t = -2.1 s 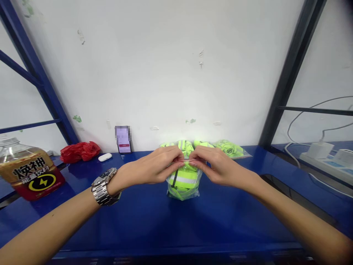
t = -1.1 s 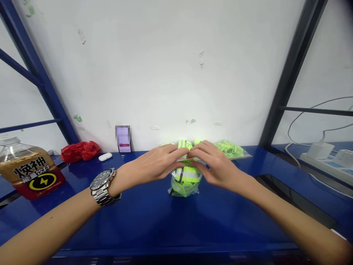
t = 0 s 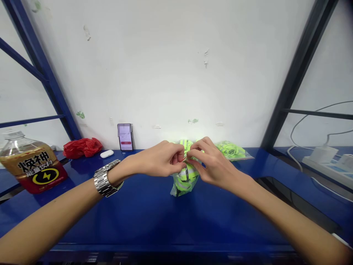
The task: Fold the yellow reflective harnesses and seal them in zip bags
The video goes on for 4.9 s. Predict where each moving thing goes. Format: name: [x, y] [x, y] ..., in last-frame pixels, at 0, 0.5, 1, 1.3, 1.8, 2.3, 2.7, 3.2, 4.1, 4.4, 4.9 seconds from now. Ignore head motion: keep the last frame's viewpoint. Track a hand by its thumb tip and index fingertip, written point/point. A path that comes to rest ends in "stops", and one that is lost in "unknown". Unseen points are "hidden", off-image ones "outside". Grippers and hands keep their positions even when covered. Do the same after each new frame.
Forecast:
left hand: [186, 163]/[180, 165] [182, 158]/[178, 163] [181, 157]/[177, 163] [181, 158]/[178, 163] [184, 159]/[181, 164] [179, 158]/[179, 161] [186, 160]/[182, 164] [185, 162]/[183, 164] [188, 164]/[185, 167] [188, 164]/[185, 168] [187, 169]/[182, 175]
right hand: [192, 158]/[188, 161] [193, 156]/[190, 158] [196, 159]/[186, 156] [193, 155]/[189, 157] [194, 161]/[195, 167] [201, 157]/[199, 161] [202, 159]/[199, 165] [198, 161]/[196, 165] [194, 163]/[192, 166] [201, 163]/[201, 168] [198, 168]/[201, 172]

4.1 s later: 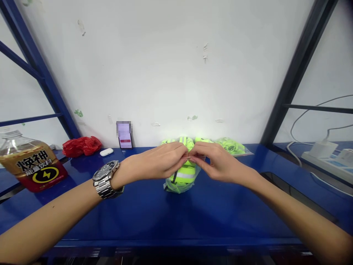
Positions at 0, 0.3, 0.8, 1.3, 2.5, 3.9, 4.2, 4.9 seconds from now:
yellow reflective harness with black buckle: [181, 176] [181, 177] [179, 177] [181, 182] [165, 154] [170, 162] [171, 162] [168, 161]
clear zip bag: [181, 174] [181, 175] [180, 176] [182, 183] [165, 156] [170, 165] [171, 165] [165, 164]
bagged yellow reflective harness: [168, 143] [168, 143] [168, 143] [168, 143] [146, 147] stops
left hand: [187, 161]/[183, 164] [187, 161]/[184, 165] [186, 165]/[181, 171] [170, 185]/[164, 190] [141, 156]/[142, 155] [172, 175]/[169, 179] [165, 172]/[162, 177] [156, 162]/[157, 161]
right hand: [193, 159]/[192, 163] [200, 160]/[200, 164] [197, 165]/[200, 169] [200, 178]/[205, 185] [171, 163]/[171, 167] [172, 181]/[175, 182] [185, 170]/[186, 174] [185, 163]/[184, 168]

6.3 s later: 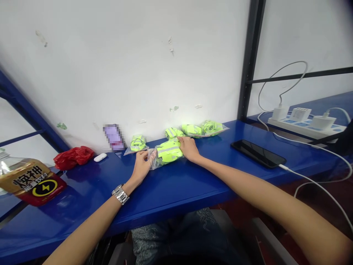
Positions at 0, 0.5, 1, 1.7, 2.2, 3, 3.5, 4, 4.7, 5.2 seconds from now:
yellow reflective harness with black buckle: [169, 152] [168, 152] [167, 155] [169, 151] [165, 150] [161, 169] [161, 171] [160, 164] [159, 152] [157, 153]
clear zip bag: [164, 154] [163, 153] [161, 158] [168, 151] [179, 143] [195, 119] [189, 125] stops
left hand: [155, 153]/[155, 157] [156, 153]/[163, 152] [158, 157]/[160, 156] [156, 152]/[157, 156] [150, 149]/[147, 158] [141, 151]/[141, 161] [152, 149]/[150, 149] unknown
right hand: [179, 137]/[178, 143] [180, 136]/[179, 143] [176, 140]/[178, 144] [182, 133]/[183, 135] [190, 128]/[191, 132] [214, 122]/[210, 125] [204, 122]/[212, 113] [155, 175]/[151, 159] [161, 204]/[163, 196] [163, 165]/[160, 156]

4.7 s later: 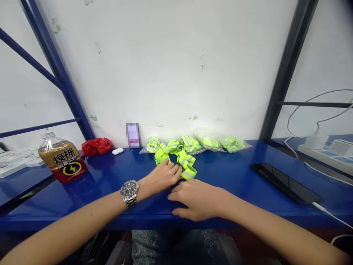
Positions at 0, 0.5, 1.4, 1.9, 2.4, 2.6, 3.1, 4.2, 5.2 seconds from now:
yellow reflective harness with black buckle: [176, 158] [174, 159] [178, 153] [176, 157] [176, 157] [177, 158] [179, 160] [181, 153] [181, 148]
left hand: [179, 173]/[183, 169] [171, 177]/[171, 167] [168, 168]/[165, 156] [176, 175]/[177, 161] [176, 176]/[177, 162] [176, 176]/[177, 162] [177, 177]/[179, 152] [181, 150]/[183, 148] [172, 145]/[179, 145]
right hand: [175, 212]/[176, 204] [179, 172]/[176, 163] [197, 162]/[199, 163] [189, 169]/[188, 168] [189, 170]/[188, 169] [187, 171]/[182, 167] [182, 156]/[179, 146] [188, 161]/[183, 149] [192, 138]/[188, 135]

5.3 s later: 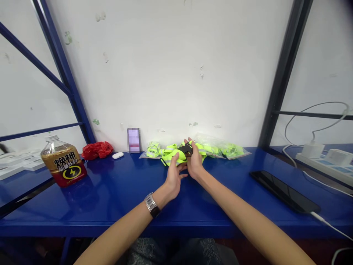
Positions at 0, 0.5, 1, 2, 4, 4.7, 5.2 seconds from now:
yellow reflective harness with black buckle: [181, 153] [178, 154] [183, 154] [180, 162] [174, 164] [178, 165] [179, 165]
left hand: [178, 154]/[185, 154] [183, 143]/[187, 144] [172, 145]/[170, 142] unknown
right hand: [193, 142]/[190, 138] [189, 144]/[186, 136] [193, 146]/[194, 141] [188, 170]/[185, 167] [177, 189]/[171, 169] [187, 182]/[180, 175] [188, 183]/[179, 174]

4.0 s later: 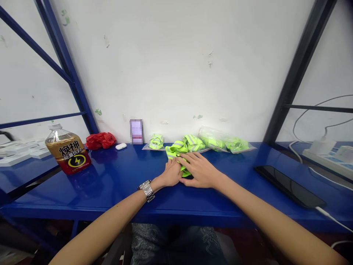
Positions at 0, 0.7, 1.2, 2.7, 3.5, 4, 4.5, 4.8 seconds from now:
yellow reflective harness with black buckle: [178, 156] [181, 157] [182, 157] [181, 166] [179, 165] stops
right hand: [180, 180]/[174, 161] [191, 174]/[184, 167] [191, 175]/[182, 166] [184, 168]/[179, 163] [183, 166]/[183, 163] [184, 184]/[182, 168] [183, 170]/[182, 167] [185, 175]/[183, 164]

